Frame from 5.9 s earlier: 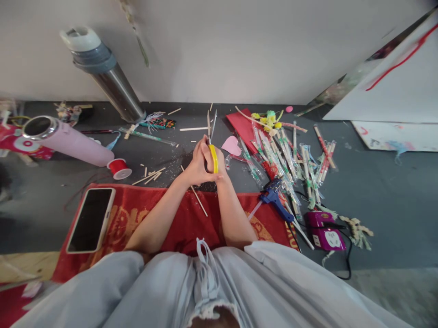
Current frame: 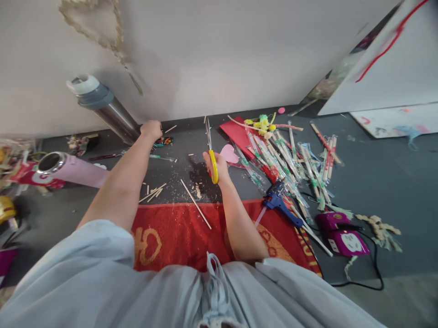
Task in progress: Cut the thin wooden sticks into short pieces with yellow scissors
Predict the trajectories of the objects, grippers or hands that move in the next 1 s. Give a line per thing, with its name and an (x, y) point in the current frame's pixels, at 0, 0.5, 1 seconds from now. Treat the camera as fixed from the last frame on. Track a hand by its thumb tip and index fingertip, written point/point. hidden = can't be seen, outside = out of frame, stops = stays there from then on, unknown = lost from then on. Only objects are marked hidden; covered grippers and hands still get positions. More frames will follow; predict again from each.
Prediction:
short wooden stick piece: (170, 128) (172, 128) (178, 115)
left hand: (161, 134)/(163, 130) (169, 130)/(168, 130) (179, 120)/(174, 124)

